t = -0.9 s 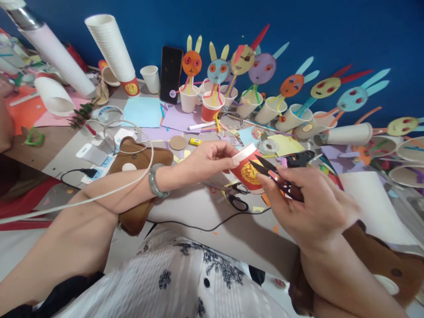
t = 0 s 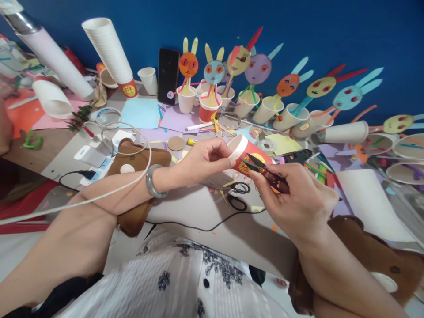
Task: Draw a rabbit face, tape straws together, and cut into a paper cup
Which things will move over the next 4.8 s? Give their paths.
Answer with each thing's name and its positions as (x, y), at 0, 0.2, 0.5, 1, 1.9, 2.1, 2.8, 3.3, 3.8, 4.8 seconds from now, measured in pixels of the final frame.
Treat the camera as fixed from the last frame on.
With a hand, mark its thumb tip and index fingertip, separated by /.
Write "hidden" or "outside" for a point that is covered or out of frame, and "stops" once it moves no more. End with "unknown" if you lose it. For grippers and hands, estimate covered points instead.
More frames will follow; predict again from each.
red paper cup with gold emblem: (250, 157) (251, 157) (253, 155) (252, 155) (251, 158) (249, 158) (248, 158) (245, 167) (242, 171) (242, 178)
black thread snips: (266, 172) (265, 173) (261, 174) (260, 175) (264, 176) (266, 176) (265, 176) (268, 175) (270, 178) (272, 179)
left hand: (245, 160)/(228, 161) (246, 162)/(227, 163) (249, 166)/(227, 164) (252, 166)/(227, 165) (251, 166)/(229, 164) (250, 167)/(229, 165) (252, 170)/(229, 166) (248, 162)/(231, 165) stops
right hand: (252, 171)/(262, 169) (251, 172)/(262, 170) (247, 173)/(260, 173) (249, 175)/(260, 177) (249, 173)/(266, 176) (250, 174)/(267, 173) (252, 174)/(265, 176) (257, 175)/(265, 176) (255, 173)/(267, 176) (257, 176)/(270, 182)

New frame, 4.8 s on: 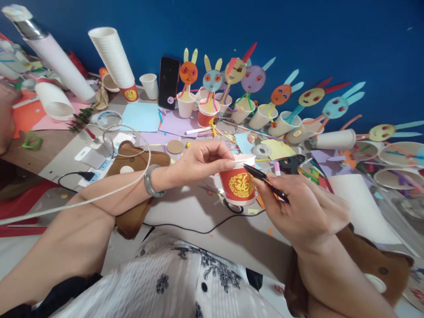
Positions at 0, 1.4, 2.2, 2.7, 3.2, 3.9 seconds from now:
red paper cup with gold emblem: (238, 180) (231, 190) (228, 196) (225, 200) (229, 194) (242, 166)
black thread snips: (266, 182) (264, 186) (264, 189) (266, 191) (290, 199) (262, 183)
right hand: (252, 179)/(265, 184) (253, 185)/(263, 187) (256, 190)/(261, 196) (253, 189)/(262, 195) (272, 198)/(284, 195) (245, 180)/(257, 180)

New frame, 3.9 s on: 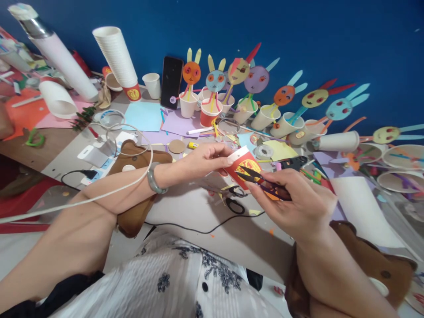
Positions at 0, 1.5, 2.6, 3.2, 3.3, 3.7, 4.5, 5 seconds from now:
red paper cup with gold emblem: (244, 167) (253, 160) (230, 173) (231, 174) (232, 174) (235, 174) (238, 166) (237, 175)
black thread snips: (264, 184) (262, 180) (258, 188) (252, 194) (253, 195) (256, 194) (263, 192) (273, 184)
left hand: (243, 163)/(235, 165) (243, 164)/(235, 162) (235, 174)/(225, 178) (233, 181)/(220, 186) (233, 182)/(220, 186) (234, 181)/(221, 186) (239, 170)/(229, 172) (244, 166)/(240, 165)
right hand: (248, 181)/(260, 181) (247, 177)/(260, 176) (248, 187)/(256, 187) (244, 193)/(254, 195) (245, 193)/(254, 195) (249, 192)/(256, 197) (252, 187)/(261, 192) (253, 181)/(262, 179)

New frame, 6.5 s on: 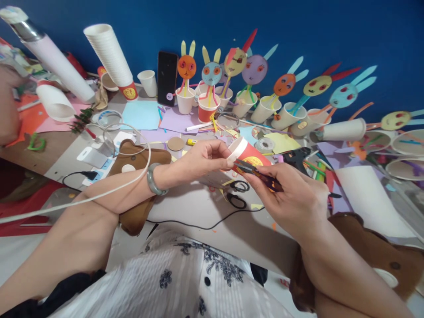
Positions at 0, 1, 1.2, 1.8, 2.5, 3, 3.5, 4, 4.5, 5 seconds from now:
left hand: (244, 164)/(230, 162) (246, 169)/(230, 164) (245, 166)/(230, 164) (245, 167)/(229, 165) (243, 161)/(228, 162) (243, 165)/(229, 162) (244, 167)/(226, 165) (244, 166)/(230, 163) (239, 171)/(230, 168) (242, 169)/(230, 164)
right hand: (246, 174)/(256, 173) (247, 175)/(258, 180) (247, 174)/(258, 179) (246, 175)/(256, 179) (244, 172)/(257, 173) (246, 174)/(260, 175) (248, 175)/(259, 178) (247, 176)/(259, 177) (248, 182)/(262, 186) (247, 178)/(258, 180)

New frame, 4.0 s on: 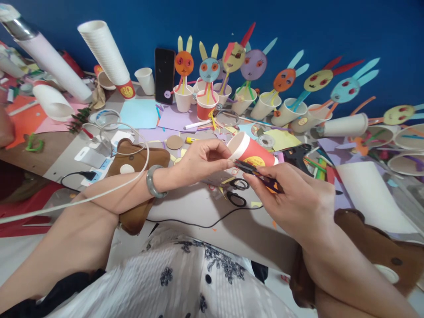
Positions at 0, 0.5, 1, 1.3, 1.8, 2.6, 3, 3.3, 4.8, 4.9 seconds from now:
red paper cup with gold emblem: (252, 154) (250, 158) (251, 159) (252, 158) (252, 155) (232, 165) (232, 177) (230, 179) (233, 177) (239, 164)
black thread snips: (260, 176) (257, 180) (260, 177) (258, 176) (257, 175) (281, 168) (265, 170) (261, 171) (275, 173) (278, 171)
left hand: (242, 163)/(229, 161) (238, 169)/(229, 166) (241, 167)/(229, 162) (241, 165)/(228, 159) (241, 164)/(227, 159) (238, 155)/(227, 155) (239, 160)/(229, 161) (237, 161)/(230, 163) (238, 156)/(228, 158) (239, 151)/(226, 153)
right hand: (246, 174)/(259, 174) (247, 180)/(261, 184) (247, 176)/(257, 178) (245, 174)/(255, 176) (244, 172)/(255, 177) (260, 167)/(272, 166) (253, 170)/(263, 169) (250, 172)/(260, 171) (253, 173)/(270, 173) (253, 171)/(271, 169)

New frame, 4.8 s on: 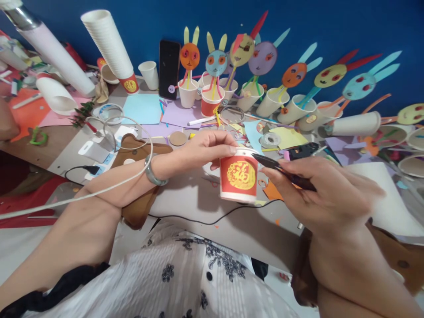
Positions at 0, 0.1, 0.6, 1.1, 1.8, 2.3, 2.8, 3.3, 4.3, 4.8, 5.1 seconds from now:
red paper cup with gold emblem: (238, 175) (245, 161) (253, 149) (254, 147) (253, 156) (254, 163) (256, 155) (257, 147) (261, 146) (263, 148) (265, 149)
black thread snips: (283, 171) (287, 169) (264, 168) (267, 167) (270, 170) (275, 175) (280, 169) (265, 169) (266, 170) stops
left hand: (246, 153)/(234, 155) (246, 148)/(232, 150) (245, 150)/(234, 147) (245, 154)/(233, 155) (248, 161)/(235, 161) (247, 166)/(235, 166) (252, 161)/(234, 159) (249, 152)/(230, 152) (246, 157)/(234, 156) (247, 161)/(233, 157) (249, 161)/(235, 159)
right hand: (259, 171)/(278, 171) (260, 169)/(279, 167) (251, 169)/(257, 165) (254, 166)/(260, 166) (257, 169)/(267, 171) (265, 172)/(272, 175) (263, 164)/(272, 169) (252, 168)/(259, 166) (251, 169)/(256, 167) (253, 171)/(258, 170) (252, 171)/(257, 171)

